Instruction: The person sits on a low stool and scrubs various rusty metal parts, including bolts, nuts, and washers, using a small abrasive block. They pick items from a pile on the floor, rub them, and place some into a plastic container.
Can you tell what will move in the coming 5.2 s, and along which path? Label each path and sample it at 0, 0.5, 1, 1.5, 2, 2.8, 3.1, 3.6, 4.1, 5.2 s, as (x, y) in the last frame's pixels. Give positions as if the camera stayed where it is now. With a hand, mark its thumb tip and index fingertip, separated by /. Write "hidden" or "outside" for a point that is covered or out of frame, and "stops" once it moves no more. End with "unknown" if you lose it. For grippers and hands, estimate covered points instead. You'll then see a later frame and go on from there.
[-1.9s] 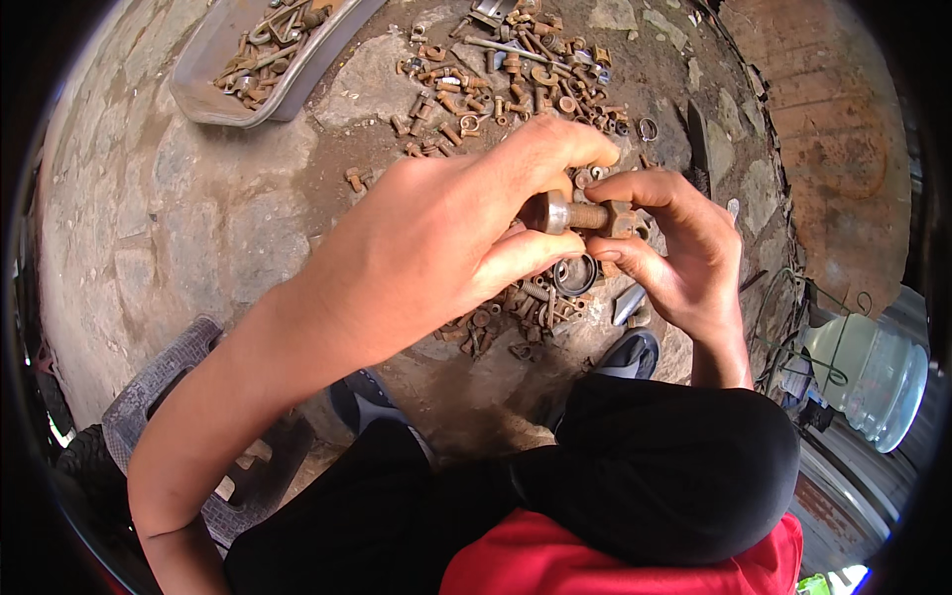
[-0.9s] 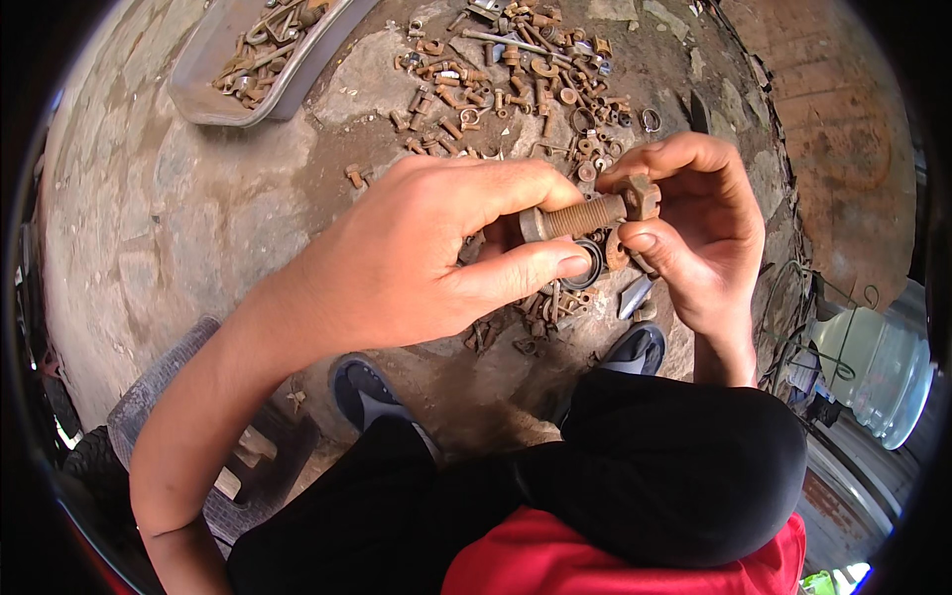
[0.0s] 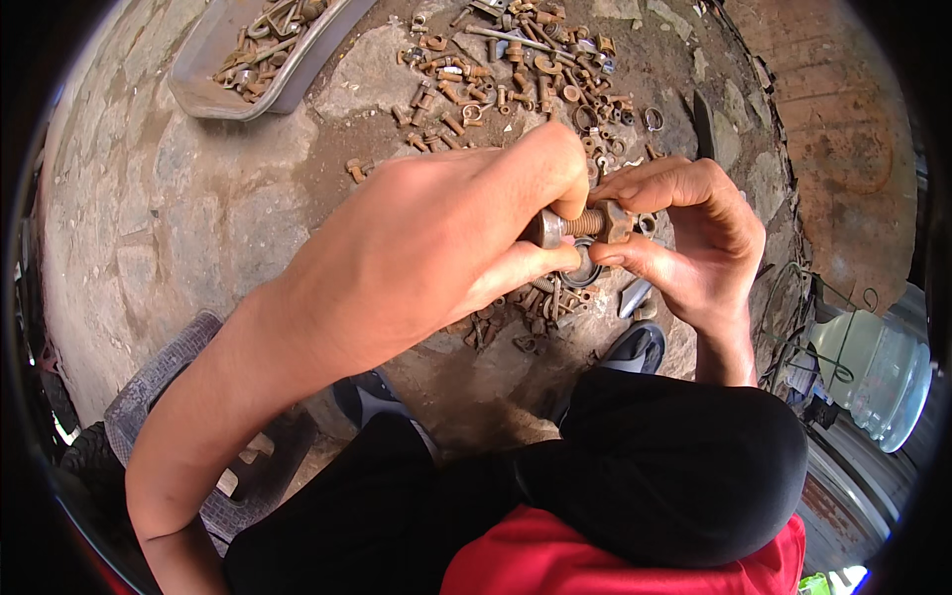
rusty bolt with castle nut: (586, 225) (588, 226) (585, 223) (585, 226) (582, 224) (566, 214) (541, 214) (489, 228) (499, 251) (524, 143)
reddish-brown sandpaper piece: (538, 251) (538, 251) (538, 251) (538, 251) (538, 251) (538, 251) (538, 251) (538, 251) (526, 259) (602, 209)
left hand: (556, 268)/(557, 204) (555, 267)/(549, 210) (550, 274)/(549, 220) (539, 264)/(546, 218) (548, 266)/(555, 219) (544, 252)/(539, 204) (528, 247)/(508, 208) (477, 247)/(479, 228) (494, 265)/(505, 269) (520, 150)/(505, 178)
right hand: (590, 253)/(624, 202) (577, 267)/(591, 206) (584, 251)/(590, 208) (578, 265)/(587, 213) (579, 269)/(591, 210) (565, 242)/(570, 201) (559, 237)/(552, 192) (536, 248)/(530, 186) (546, 255)/(525, 220) (586, 165)/(539, 181)

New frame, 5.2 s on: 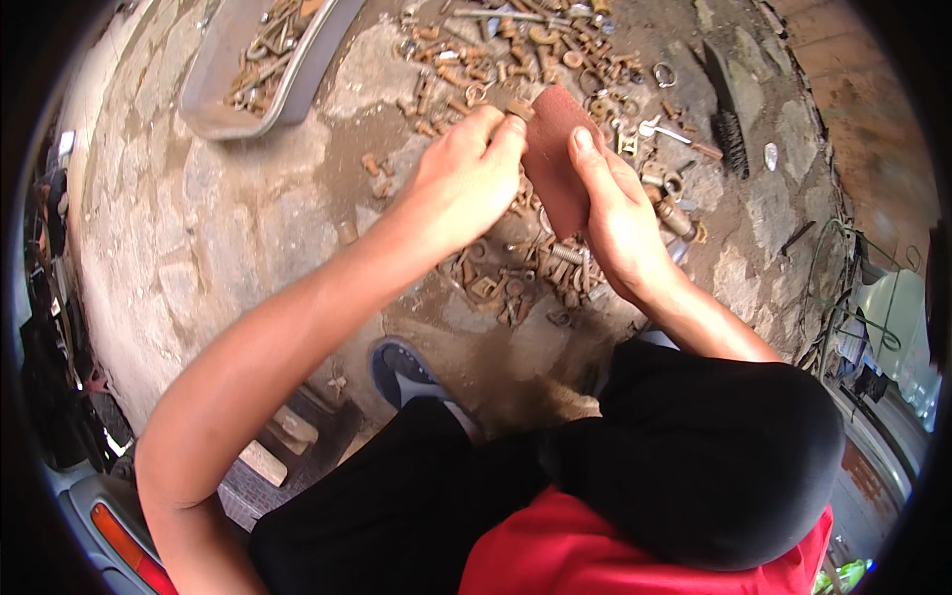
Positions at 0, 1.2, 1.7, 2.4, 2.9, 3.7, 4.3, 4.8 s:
rusty bolt with castle nut: (518, 112) outside outside outside outside outside outside outside
reddish-brown sandpaper piece: (556, 156) hidden hidden hidden outside outside outside outside
left hand: (513, 119)/(506, 149) outside outside (424, 1)/outside (367, 0)/outside outside outside outside

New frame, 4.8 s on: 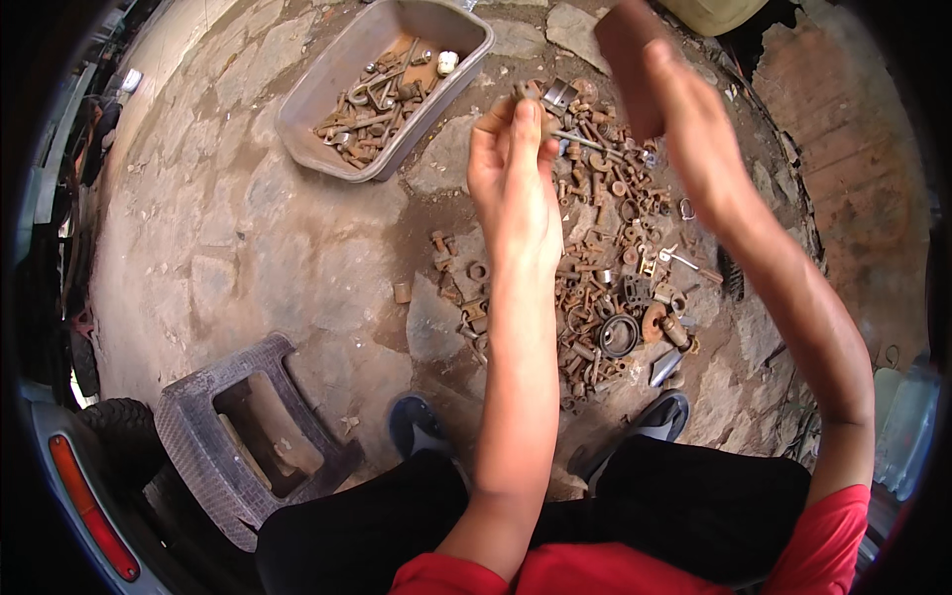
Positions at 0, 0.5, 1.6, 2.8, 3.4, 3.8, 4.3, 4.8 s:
rusty bolt with castle nut: (527, 94) (590, 100) hidden hidden hidden hidden hidden (645, 135)
reddish-brown sandpaper piece: (629, 59) (598, 59) (499, 88) (513, 143) hidden hidden hidden (657, 146)
left hand: (524, 108)/(524, 103) (567, 124)/(591, 100) (515, 133)/(503, 125) (543, 174)/(533, 163) (549, 179)/(539, 165) (537, 187)/(529, 172) (559, 172)/(553, 166) (642, 171)/(635, 113)
right hand: (649, 49)/(628, 69) (617, 70)/(599, 58) (524, 120)/(509, 106) (514, 150)/(532, 182) (523, 143)/(533, 176) (517, 161)/(531, 192) (547, 148)/(557, 188) (658, 151)/(661, 141)

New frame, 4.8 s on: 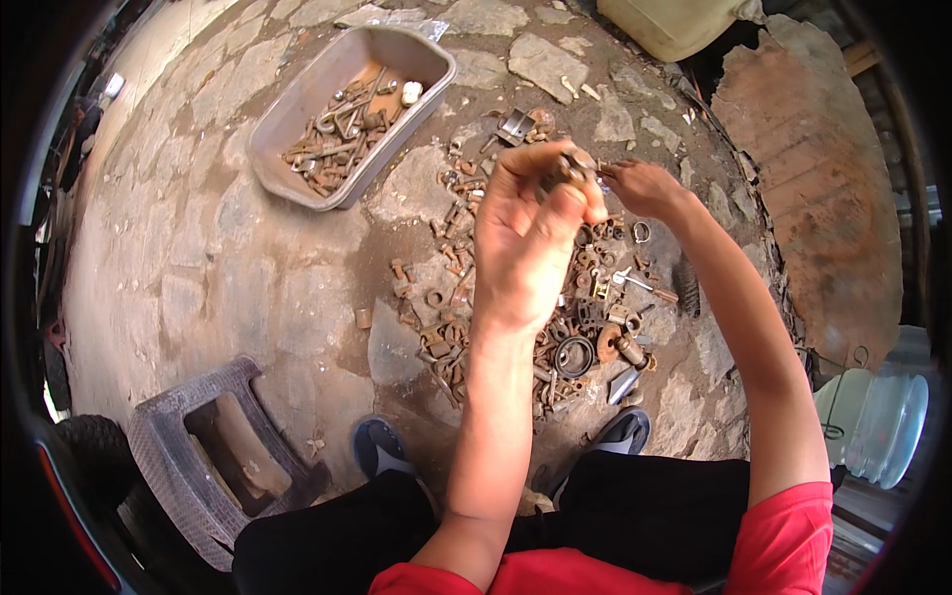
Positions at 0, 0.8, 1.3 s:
rusty bolt with castle nut: (567, 170) (548, 188) hidden
reddish-brown sandpaper piece: (602, 171) (573, 168) (493, 192)
left hand: (562, 205)/(559, 148) (539, 191)/(539, 182) (495, 209)/(489, 209)
right hand: (603, 176)/(607, 166) (567, 175)/(579, 192) (477, 198)/(489, 218)

